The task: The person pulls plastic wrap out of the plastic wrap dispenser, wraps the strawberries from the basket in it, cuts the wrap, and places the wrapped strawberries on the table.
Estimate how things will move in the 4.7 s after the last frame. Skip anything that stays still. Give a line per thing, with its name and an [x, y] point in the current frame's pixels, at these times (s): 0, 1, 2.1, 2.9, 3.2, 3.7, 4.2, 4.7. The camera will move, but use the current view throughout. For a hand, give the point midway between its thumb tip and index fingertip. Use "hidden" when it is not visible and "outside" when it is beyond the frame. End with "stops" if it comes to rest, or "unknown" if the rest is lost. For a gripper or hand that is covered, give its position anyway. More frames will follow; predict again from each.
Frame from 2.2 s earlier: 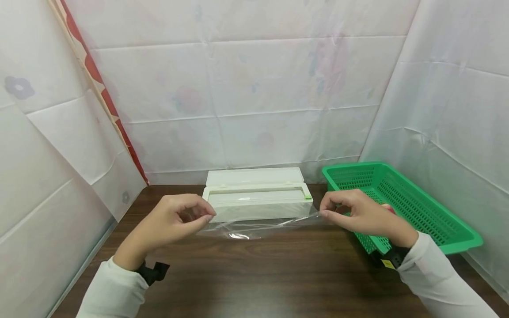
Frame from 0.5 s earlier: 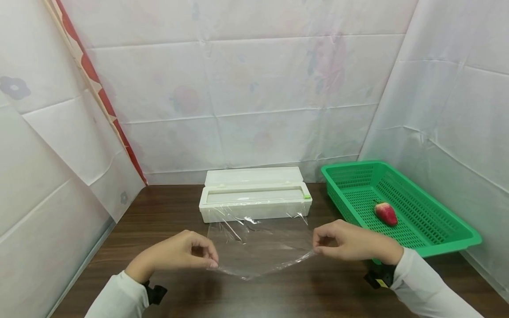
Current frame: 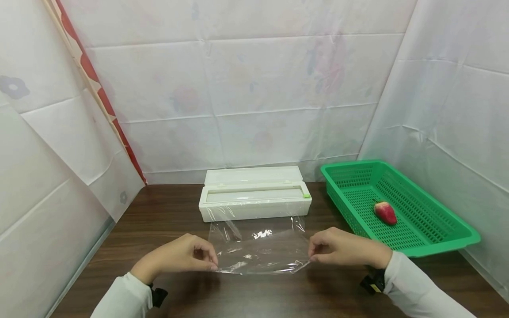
left hand: [208, 273] [204, 283] [207, 283] [210, 269] [211, 264] [210, 251] [206, 240] [201, 236]
right hand: [306, 262] [300, 273] [299, 274] [297, 265] [298, 261] [299, 250] [303, 236] [314, 227]

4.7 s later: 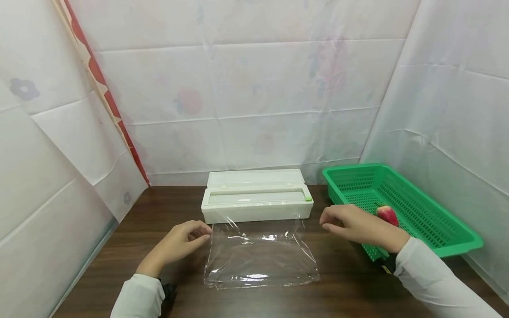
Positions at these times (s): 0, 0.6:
right hand: [316, 229] [326, 217]

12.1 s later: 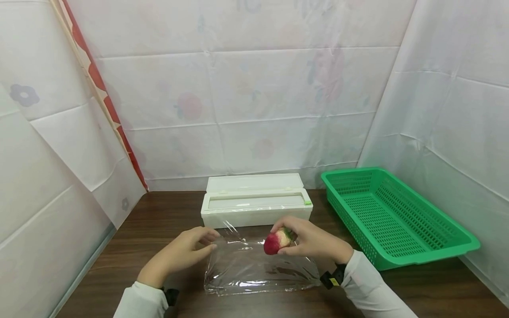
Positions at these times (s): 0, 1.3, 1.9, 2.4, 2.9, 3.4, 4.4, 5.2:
red and cream strawberry: [277, 241] [264, 246] [259, 254] [259, 256] [258, 258] [257, 261] [258, 269] [259, 269]
left hand: [210, 243] [242, 247] [246, 256] [247, 259] [246, 261] [245, 263] [247, 271] [245, 266]
right hand: [270, 245] [261, 248] [258, 256] [257, 257] [256, 258] [255, 262] [254, 268] [255, 266]

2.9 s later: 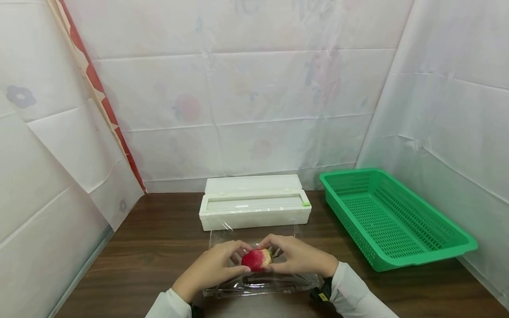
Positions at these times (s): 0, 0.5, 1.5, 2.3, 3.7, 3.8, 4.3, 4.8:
red and cream strawberry: [257, 260] [256, 263] [257, 270] stops
left hand: [245, 263] [244, 265] [246, 273] [243, 268] [231, 284] [230, 287] [231, 296] [229, 293]
right hand: [255, 260] [254, 263] [253, 270] [254, 268] [269, 271] [271, 276] [276, 288] [278, 289]

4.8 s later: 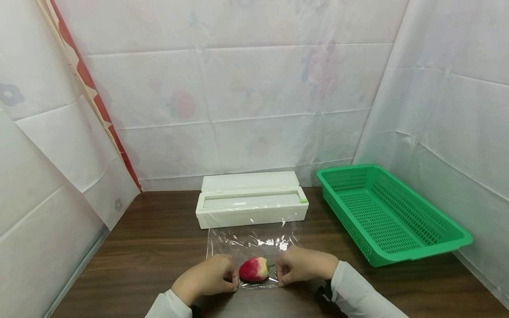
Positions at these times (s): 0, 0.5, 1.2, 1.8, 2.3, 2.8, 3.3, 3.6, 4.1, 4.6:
clear plastic wrap sheet: [254, 253] [254, 250] [255, 247] [255, 243] [255, 241] [254, 240] [253, 239] stops
red and cream strawberry: [254, 269] [254, 269] [254, 266] [255, 264] [254, 260] [253, 254] [253, 252] [254, 253] [255, 249] [256, 246]
left hand: [227, 291] [229, 284] [234, 270] [233, 264] [232, 257] [229, 254] [222, 244] [243, 249] [249, 251] [249, 246]
right hand: [275, 286] [277, 280] [265, 266] [263, 257] [261, 252] [260, 245] [260, 244] [260, 245] [262, 244] [276, 236]

